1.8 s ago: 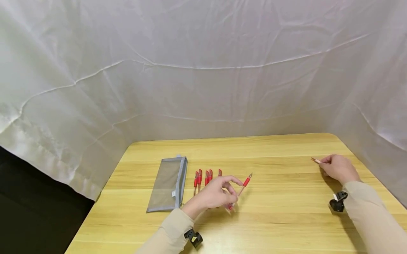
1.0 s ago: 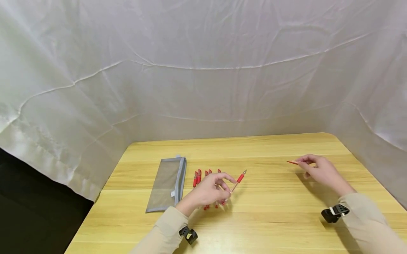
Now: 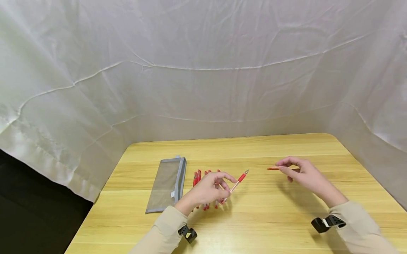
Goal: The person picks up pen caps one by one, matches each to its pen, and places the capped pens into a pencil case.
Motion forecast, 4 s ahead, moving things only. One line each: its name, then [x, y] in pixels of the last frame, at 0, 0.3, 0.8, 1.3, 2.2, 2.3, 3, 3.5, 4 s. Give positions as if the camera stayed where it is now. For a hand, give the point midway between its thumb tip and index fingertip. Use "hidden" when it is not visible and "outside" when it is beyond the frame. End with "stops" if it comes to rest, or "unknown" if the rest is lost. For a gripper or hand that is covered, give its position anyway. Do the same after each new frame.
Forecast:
red gel pen: [235, 186] [236, 186] [238, 188] [239, 188] [239, 189] [239, 189] [242, 190] [246, 185] [246, 184]
clear red pen cap: [273, 169] [270, 171] [265, 173] [262, 174] [260, 174] [260, 174] [259, 178] [257, 169] [255, 166]
left hand: [234, 189] [234, 189] [236, 191] [238, 191] [237, 192] [237, 192] [239, 193] [245, 190] [249, 185]
right hand: [279, 166] [275, 167] [270, 170] [266, 170] [264, 170] [264, 170] [261, 173] [258, 166] [255, 164]

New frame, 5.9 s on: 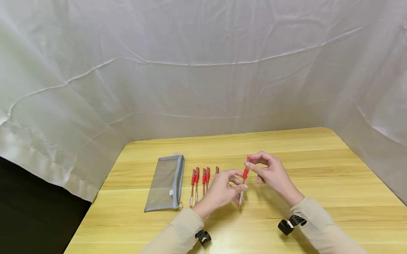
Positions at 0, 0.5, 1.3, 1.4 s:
left hand: [247, 182] [250, 183] [241, 184] [240, 184]

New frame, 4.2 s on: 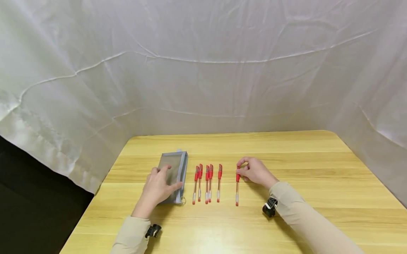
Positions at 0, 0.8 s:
right hand: [237, 169] [225, 164]

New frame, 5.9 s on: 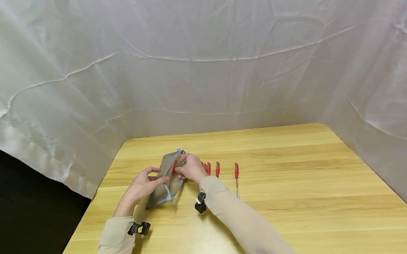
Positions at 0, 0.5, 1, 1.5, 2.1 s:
red gel pen: [172, 177] [163, 177] stops
right hand: [178, 166] [179, 167] [182, 166] [189, 164] [198, 166]

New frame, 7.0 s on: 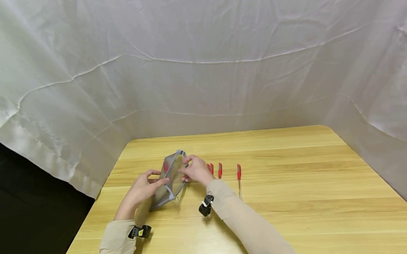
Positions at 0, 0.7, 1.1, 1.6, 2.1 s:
right hand: [182, 167] [189, 165] [192, 164] [197, 164] [203, 165]

